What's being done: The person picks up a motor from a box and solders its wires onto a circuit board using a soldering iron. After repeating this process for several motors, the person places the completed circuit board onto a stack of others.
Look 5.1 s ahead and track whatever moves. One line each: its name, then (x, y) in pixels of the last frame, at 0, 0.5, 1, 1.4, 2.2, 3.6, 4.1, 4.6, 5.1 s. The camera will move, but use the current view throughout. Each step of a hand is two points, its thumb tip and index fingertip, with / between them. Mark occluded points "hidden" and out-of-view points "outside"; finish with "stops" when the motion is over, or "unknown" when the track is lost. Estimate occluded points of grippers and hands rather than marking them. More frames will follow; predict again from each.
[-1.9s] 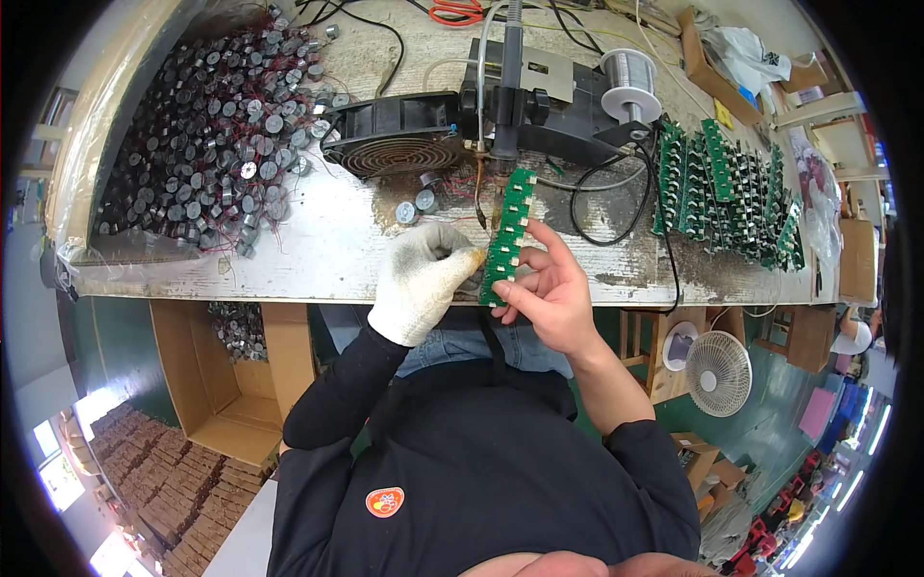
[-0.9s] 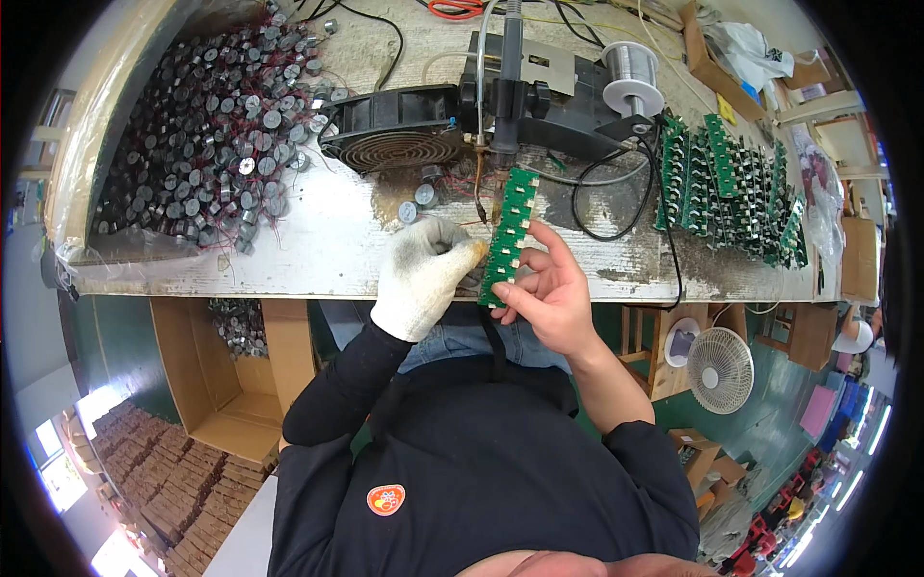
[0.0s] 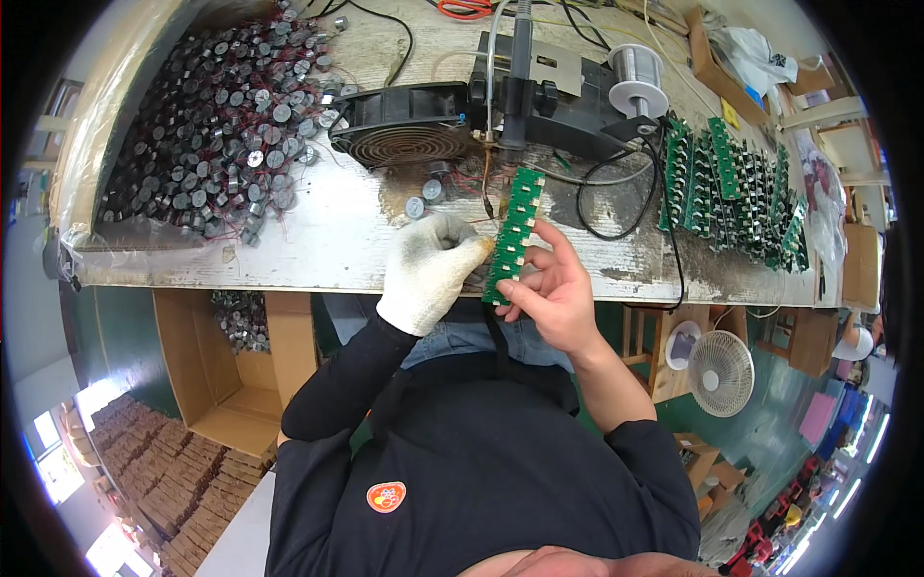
green circuit board strip: (514, 237) (528, 216) (533, 216) (529, 218) (522, 221) stops
small silver wired motor: hidden hidden hidden (309, 229) (430, 262) (469, 273) hidden hidden hidden
left hand: (480, 241)/(474, 244) (352, 194)/(342, 178) (354, 169)/(341, 160) (324, 217)/(317, 213) (457, 256)/(457, 254) (495, 275)/(491, 268) (483, 248)/(483, 252) (480, 239)/(481, 244) (480, 245)/(478, 252)
right hand: (507, 287)/(526, 221) (520, 260)/(540, 204) (526, 260)/(547, 207) unknown

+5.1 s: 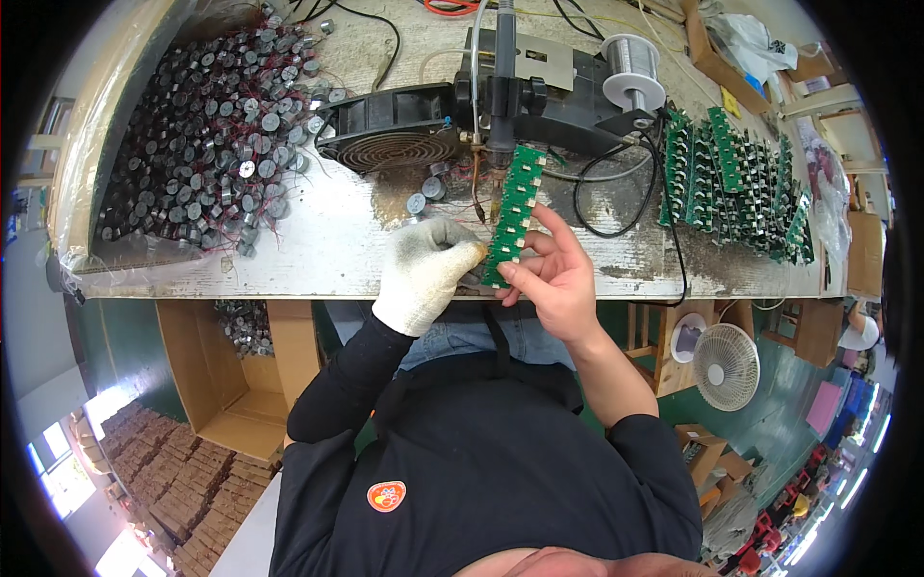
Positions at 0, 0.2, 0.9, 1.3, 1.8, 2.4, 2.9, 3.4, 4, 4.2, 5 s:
left hand: (475, 247)/(473, 254) (475, 246)/(476, 253) (476, 238)/(476, 248) (477, 243)/(477, 249) (410, 257)/(401, 220) (269, 228)/(261, 207) (324, 231)/(316, 219) (279, 230)/(265, 206) (266, 219)/(258, 207) (255, 226)/(250, 215) (352, 235)/(353, 207)
right hand: (508, 269)/(525, 204) (509, 270)/(527, 204) (508, 271)/(527, 205) (509, 274)/(528, 207) (516, 253)/(535, 195) stops

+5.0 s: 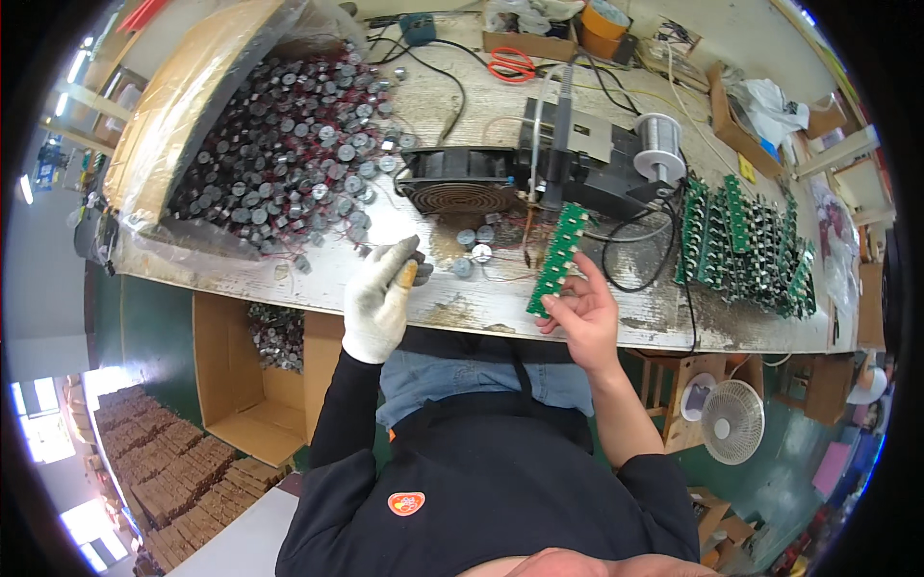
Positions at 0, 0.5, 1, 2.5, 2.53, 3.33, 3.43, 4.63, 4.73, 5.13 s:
left hand: (412, 265)/(415, 241) (489, 292)/(493, 287) (513, 293)/(513, 297) (517, 290)/(516, 296) (517, 290)/(517, 296) (516, 291)/(515, 295) (506, 289)/(505, 291) (389, 284)/(375, 285) (388, 285)/(375, 286) (371, 269)/(363, 262)

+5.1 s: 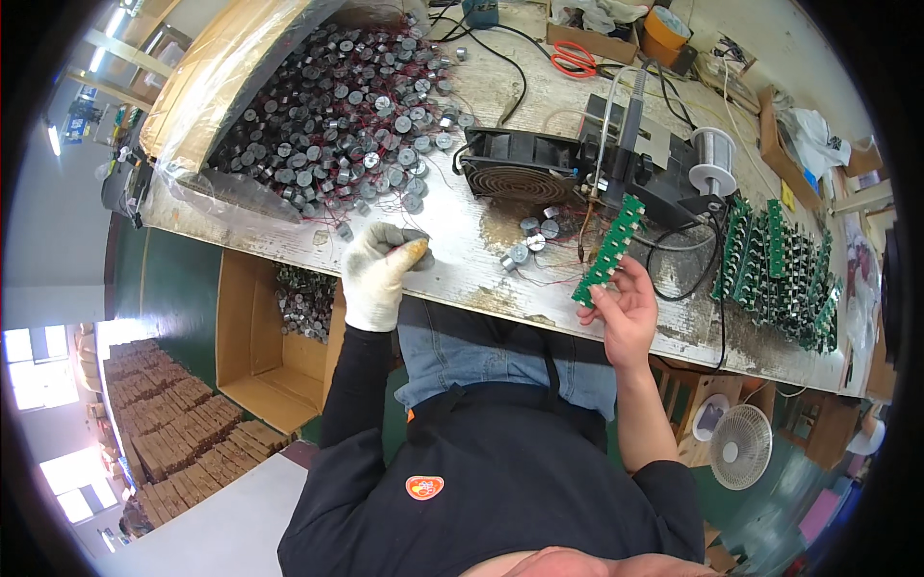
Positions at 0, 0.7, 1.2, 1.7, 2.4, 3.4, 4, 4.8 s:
small silver wired motor: hidden hidden (522, 274) (527, 300) hidden hidden hidden hidden
left hand: (418, 243)/(409, 235) (446, 234)/(437, 212) (519, 272)/(520, 264) (555, 300)/(551, 291) (557, 276)/(562, 278) (560, 275)/(565, 278) (564, 273)/(561, 281) (561, 278)/(559, 283)

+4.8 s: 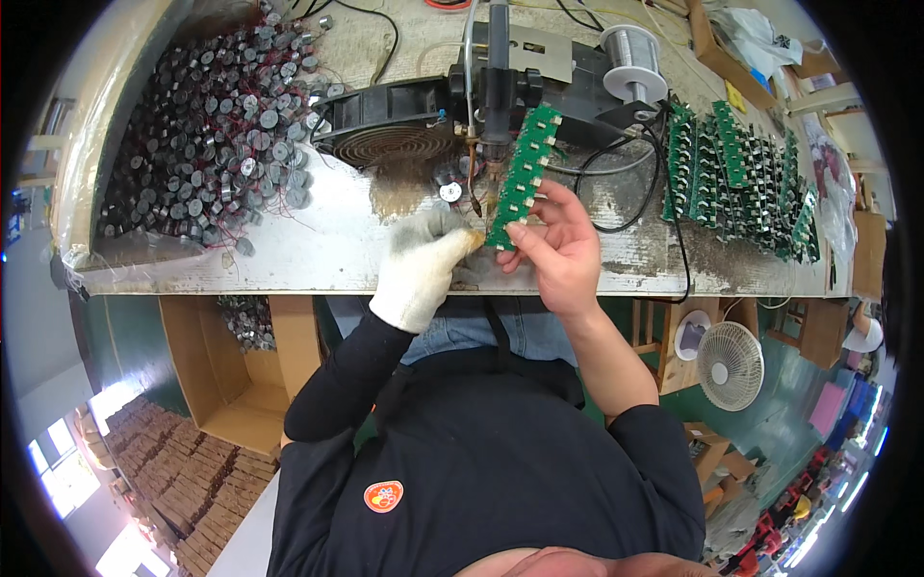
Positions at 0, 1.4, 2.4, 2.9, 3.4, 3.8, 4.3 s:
green circuit board strip: (524, 176) (258, 239) (236, 208) (239, 202) (238, 199) (243, 186) (253, 181)
left hand: (472, 236)/(473, 242) (284, 242)/(293, 222) (228, 225)/(240, 199) (228, 221)/(239, 198) (218, 223)/(229, 201) (218, 227)/(223, 201) (228, 217)/(230, 193)
right hand: (517, 231)/(530, 184) (317, 195)/(314, 209) (247, 191)/(250, 188) (247, 184)/(255, 177) (243, 183)/(251, 175) (237, 189)/(255, 160) (232, 187)/(255, 156)

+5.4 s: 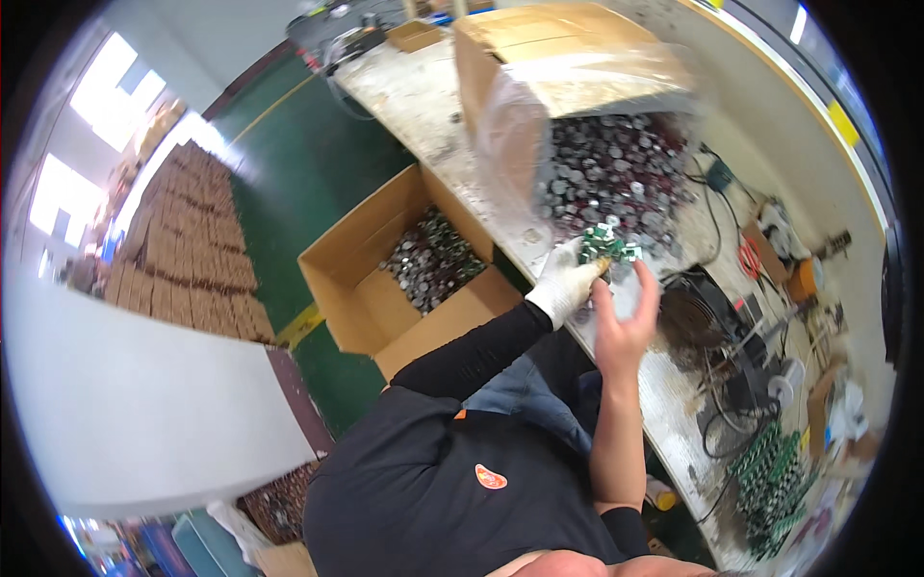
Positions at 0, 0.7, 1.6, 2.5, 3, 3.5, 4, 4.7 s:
left hand: (602, 264)/(603, 250) (462, 273)/(460, 259) (689, 469)/(712, 434) (621, 506)/(682, 496) unknown
right hand: (600, 289)/(632, 269) (651, 473)/(577, 397) (785, 512)/(768, 464) (770, 519)/(774, 478) unknown

